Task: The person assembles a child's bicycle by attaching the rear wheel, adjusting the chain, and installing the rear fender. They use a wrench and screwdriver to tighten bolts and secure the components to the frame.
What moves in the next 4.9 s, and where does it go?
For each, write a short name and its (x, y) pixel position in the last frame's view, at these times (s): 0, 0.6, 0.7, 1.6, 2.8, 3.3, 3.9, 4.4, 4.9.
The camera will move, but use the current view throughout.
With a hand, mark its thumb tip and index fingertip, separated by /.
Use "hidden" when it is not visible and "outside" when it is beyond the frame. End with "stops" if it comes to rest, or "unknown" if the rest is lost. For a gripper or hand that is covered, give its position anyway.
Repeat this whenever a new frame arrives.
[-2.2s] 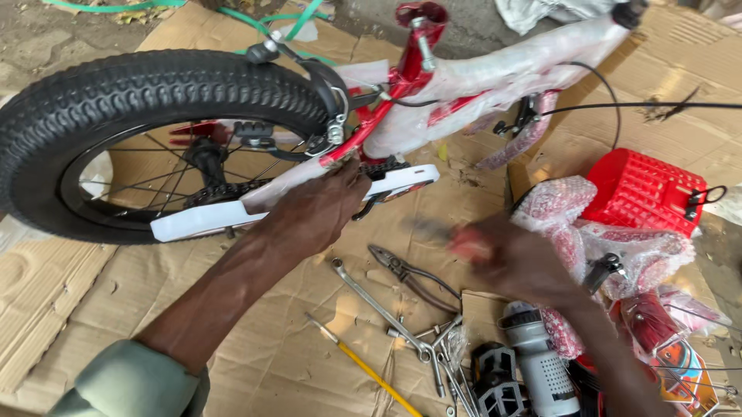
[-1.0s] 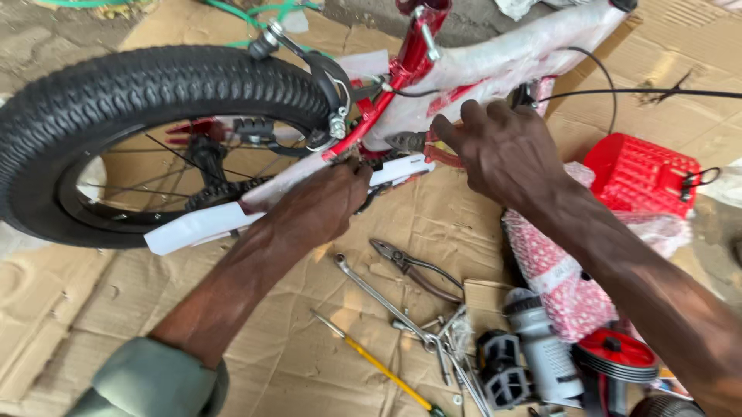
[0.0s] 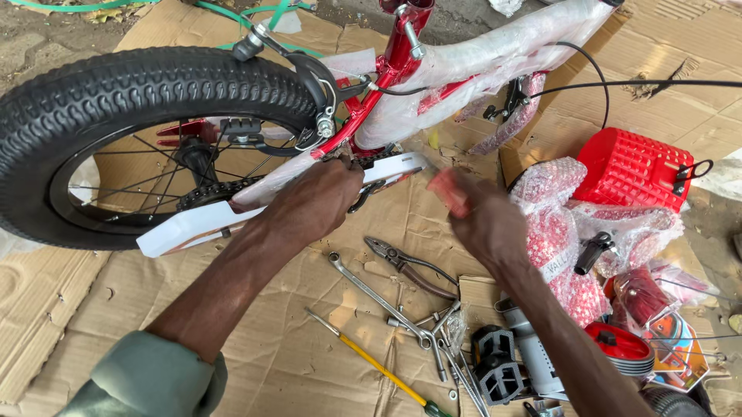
red-handled pliers: (444, 185) (463, 215) (459, 234) (452, 253) stops
white chain guard with printed graphics: (241, 215) (263, 209) (264, 212) (263, 212) (259, 205) (257, 209) (245, 214) (256, 213) (256, 210)
left hand: (337, 195)/(342, 194) (351, 184)/(361, 153) (358, 182)/(369, 151) (397, 171)/(387, 157) (385, 171)/(383, 155) (386, 169)/(383, 156) (402, 167)/(381, 158) stops
right hand: (458, 199)/(450, 162) (450, 241)/(477, 218) (452, 259)/(475, 233) (419, 307)/(420, 301) (452, 397)/(455, 392) (435, 335)/(426, 324) (417, 154)/(415, 147) (408, 148)/(404, 143) (406, 151)/(401, 143)

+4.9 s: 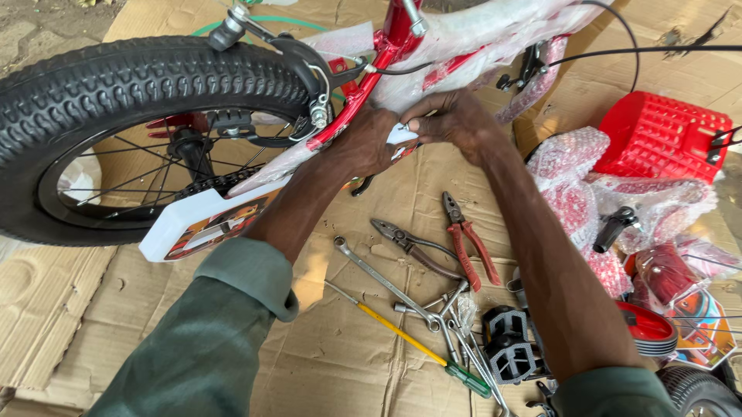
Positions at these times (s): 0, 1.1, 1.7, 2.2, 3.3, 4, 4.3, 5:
left hand: (412, 148)/(390, 137) (393, 155)/(390, 141) (396, 153)/(394, 139) (392, 154)/(393, 142) (400, 147)/(388, 140) (401, 149)/(388, 139) (389, 154)/(386, 136) (400, 145)/(392, 130)
right hand: (411, 129)/(405, 120) (408, 128)/(409, 124) (407, 127)/(407, 121) (409, 131)/(406, 125) (414, 127)/(407, 121) (419, 128)/(409, 123) (425, 132)/(413, 120) (416, 139)/(418, 162)

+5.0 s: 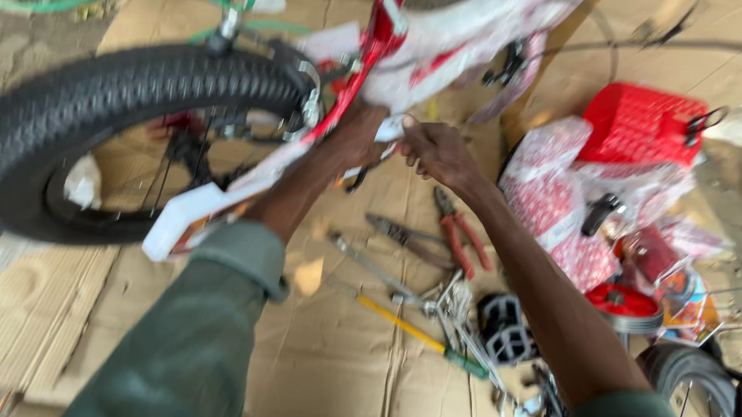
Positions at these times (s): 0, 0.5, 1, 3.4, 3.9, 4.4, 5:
yellow screwdriver with green handle: (408, 329) (415, 325) (474, 255) hidden (516, 33) (521, 39) (528, 46)
left hand: (392, 143)/(384, 129) (387, 141)/(391, 118) (395, 147)/(396, 123) (394, 141)/(399, 118) (390, 140)/(399, 119) (391, 140)/(402, 121) (386, 140)/(400, 114)
right hand: (407, 136)/(411, 158) (475, 369)/(455, 338) (531, 241)/(532, 214) unknown

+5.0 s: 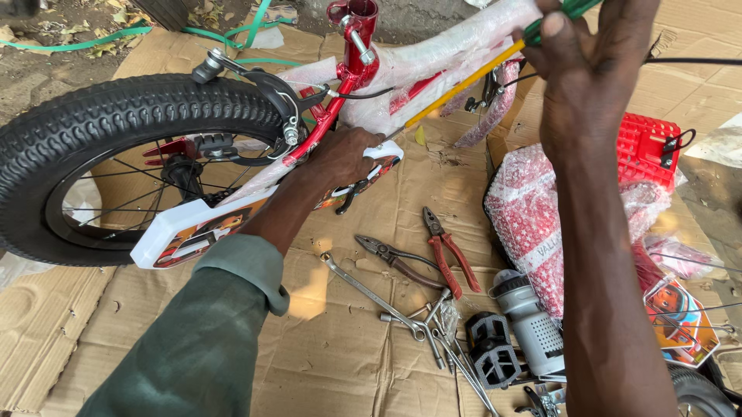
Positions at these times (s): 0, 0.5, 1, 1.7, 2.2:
yellow screwdriver with green handle: (478, 75) (483, 76) (479, 69) (472, 67) (491, 61)
left hand: (369, 162)/(383, 137) (367, 164)/(380, 145) (368, 164)/(385, 140) (378, 161)/(386, 147) (390, 162)/(383, 149)
right hand: (541, 17)/outside (558, 18)/outside outside outside (537, 2)/outside

